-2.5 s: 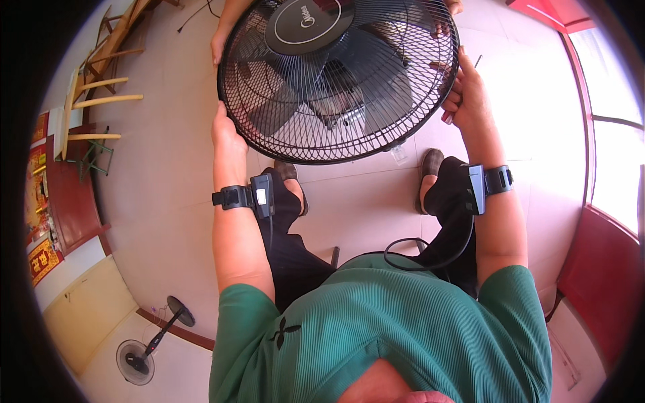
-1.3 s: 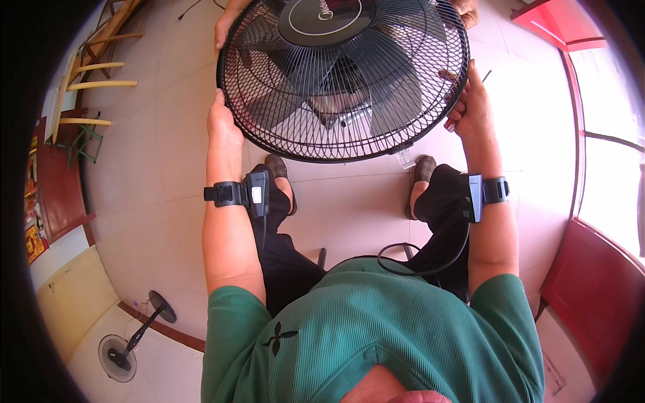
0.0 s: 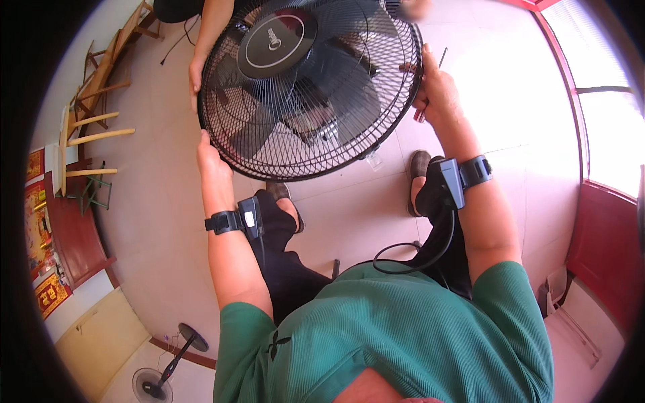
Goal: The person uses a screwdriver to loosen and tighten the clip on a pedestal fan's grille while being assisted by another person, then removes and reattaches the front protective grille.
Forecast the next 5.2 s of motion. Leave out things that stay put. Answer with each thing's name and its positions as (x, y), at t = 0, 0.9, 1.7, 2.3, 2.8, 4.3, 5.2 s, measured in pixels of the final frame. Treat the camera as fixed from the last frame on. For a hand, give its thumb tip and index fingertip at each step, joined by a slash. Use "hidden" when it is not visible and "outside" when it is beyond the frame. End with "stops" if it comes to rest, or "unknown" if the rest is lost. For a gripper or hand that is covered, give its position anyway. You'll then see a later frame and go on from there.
black wire fan grille: (306, 81) (296, 77) (291, 74) (301, 91) (294, 85) (285, 80) (303, 74)
red-handled screwdriver: (428, 93) (442, 62) (438, 56) (431, 71) (429, 78) (415, 121) (426, 119)
left hand: (206, 129)/(221, 120) (212, 118)/(213, 121) (208, 110)/(208, 108) (265, 143)/(231, 114) (312, 170)/(270, 115) (320, 179)/(321, 173) (270, 157)/(271, 163)
right hand: (429, 48)/(404, 70) (421, 45)/(414, 67) (419, 43)/(414, 61) (430, 33)/(416, 57) (416, 33)/(400, 61) (403, 71)/(388, 99) (418, 73)/(405, 101)

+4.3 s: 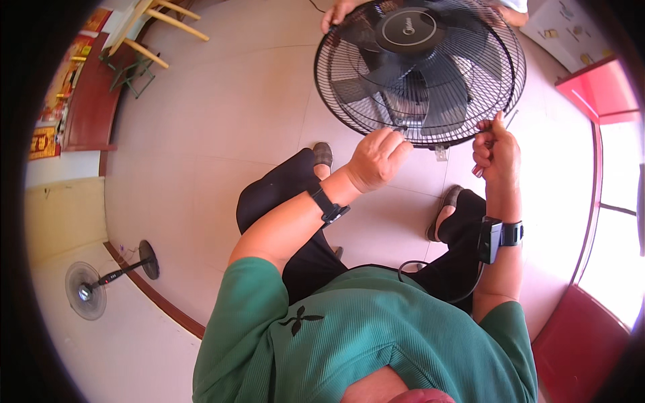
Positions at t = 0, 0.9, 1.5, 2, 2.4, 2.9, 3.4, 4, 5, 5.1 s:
black wire fan grille: (419, 64) (434, 70) (424, 71) (429, 73) (429, 72) (426, 73) (423, 73) (422, 75) (418, 86) (425, 86)
red-handled screwdriver: (492, 149) (496, 153) (494, 153) (490, 157) (484, 157) (480, 152) stops
left hand: (400, 155)/(406, 149) (370, 114)/(362, 120) (345, 82)/(328, 85) (350, 72)/(318, 71) (351, 72)/(316, 73) (341, 72)/(317, 75) (334, 76)/(338, 85) (322, 76)/(329, 87) (318, 85)/(336, 87) (351, 107)/(373, 110)
right hand: (500, 110)/(481, 123) (506, 118)/(488, 132) (500, 112)/(484, 138) (500, 113)/(482, 140) (500, 116)/(478, 140) (493, 120)/(473, 142) (489, 121)/(469, 137) (483, 131)/(470, 143) (473, 136)/(465, 143) (475, 134)/(467, 140)

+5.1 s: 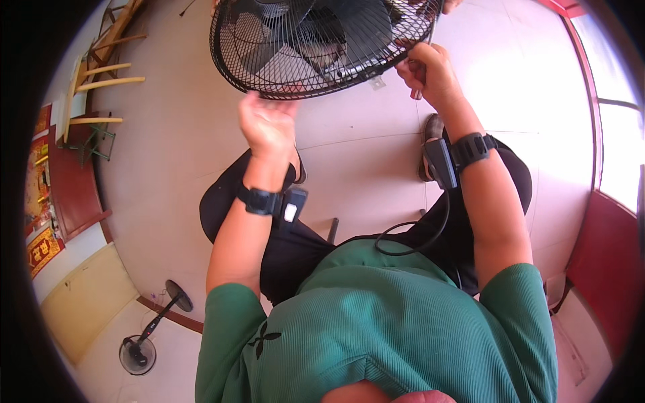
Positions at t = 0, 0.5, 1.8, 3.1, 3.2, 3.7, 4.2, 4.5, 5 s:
black wire fan grille: (324, 22) (320, 22) (320, 26) (323, 21) (323, 20) (322, 18) (317, 16) (326, 13) (320, 3)
left hand: (259, 83)/(288, 74) (329, 74)/(340, 72) (355, 68)/(352, 68) (359, 70)/(359, 67) (360, 69)/(361, 67) (358, 72)/(360, 67) (368, 72)/(364, 67) (328, 78)/(332, 73) (290, 71)/(308, 60)
right hand: (409, 48)/(404, 58) (395, 49)/(391, 61) (382, 78)/(387, 67) (377, 70)/(381, 55) (377, 68)/(387, 58) (379, 73)/(388, 46) (400, 43)/(399, 61) (412, 49)/(411, 62) (420, 46)/(418, 60)

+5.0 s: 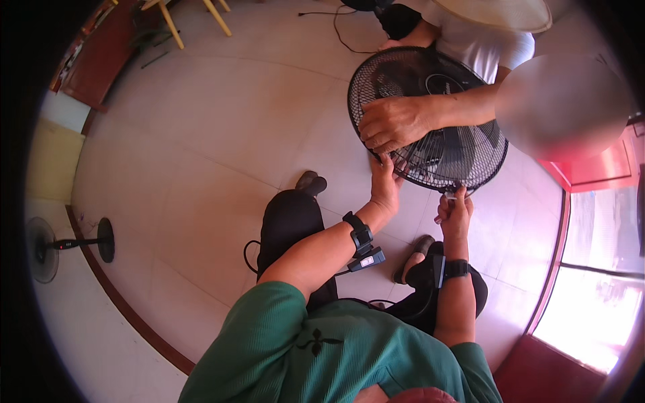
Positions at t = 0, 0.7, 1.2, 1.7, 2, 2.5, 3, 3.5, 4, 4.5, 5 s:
black wire fan grille: (428, 119) (431, 127) (439, 125) (442, 126) (449, 128) (449, 125) (448, 125) (448, 126) (455, 119) (464, 133) (463, 134)
red-handled screwdriver: (450, 208) (445, 199) (440, 190) (439, 178) (450, 175) stops
left hand: (381, 149)/(388, 147) (407, 175)/(404, 157) (395, 159)/(399, 164) (391, 158)/(391, 160) (396, 160)/(389, 165) (395, 160)/(371, 161) (384, 147)/(385, 152) (390, 154)/(391, 152) (431, 187)/(438, 163) (442, 173)/(462, 148) (440, 169)/(458, 143)
right hand: (463, 187)/(454, 194) (453, 176)/(444, 183) (441, 167)/(433, 178) (447, 161)/(427, 168) (459, 163)/(437, 163) (466, 160)/(451, 159) (469, 159)/(445, 157) (470, 160)/(445, 160) (470, 158)/(442, 158) (474, 165)/(445, 163) (464, 162)/(437, 157)

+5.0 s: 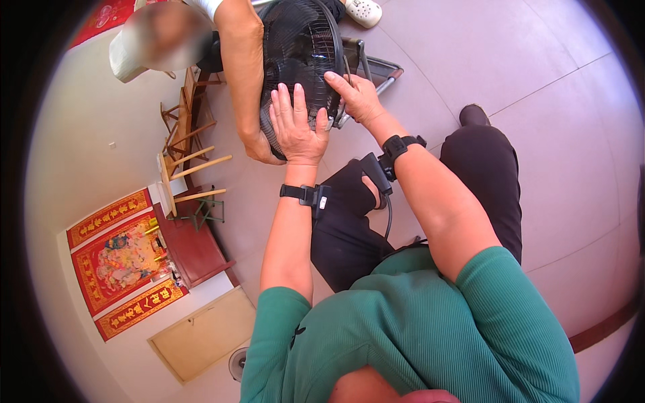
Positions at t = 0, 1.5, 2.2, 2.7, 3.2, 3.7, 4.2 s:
black wire fan grille: (296, 71) (297, 71) (300, 70) (300, 80) (300, 101) (294, 90) (285, 89)
red-handled screwdriver: (350, 81) (347, 87) (356, 80) (344, 86) (362, 89) (366, 90) (385, 97)
left hand: (325, 108)/(298, 85) (330, 104)/(298, 81) (314, 96)/(294, 76) (296, 103)/(282, 84) (300, 147)/(314, 135) (324, 129)/(320, 125) (336, 117)/(320, 116)
right hand: (329, 75)/(332, 90) (336, 66)/(339, 83) (332, 76)/(335, 91) (330, 78)/(339, 95) (348, 60)/(353, 88) (351, 51)/(352, 72) (356, 67)/(372, 93)

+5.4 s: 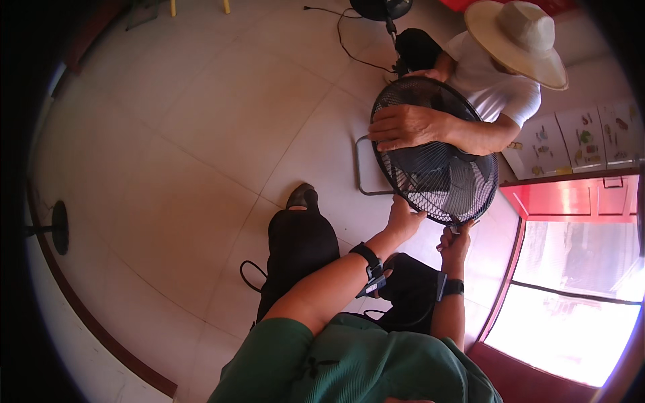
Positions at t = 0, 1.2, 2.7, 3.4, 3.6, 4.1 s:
black wire fan grille: (433, 149) (439, 156) (457, 170) (454, 167) stops
red-handled screwdriver: (453, 237) (442, 232) (447, 227) stops
left hand: (417, 211)/(407, 195) (413, 206)/(406, 182) (418, 195)/(413, 197) stops
right hand: (472, 219)/(450, 219) (467, 214)/(448, 219) (460, 209)/(448, 216) stops

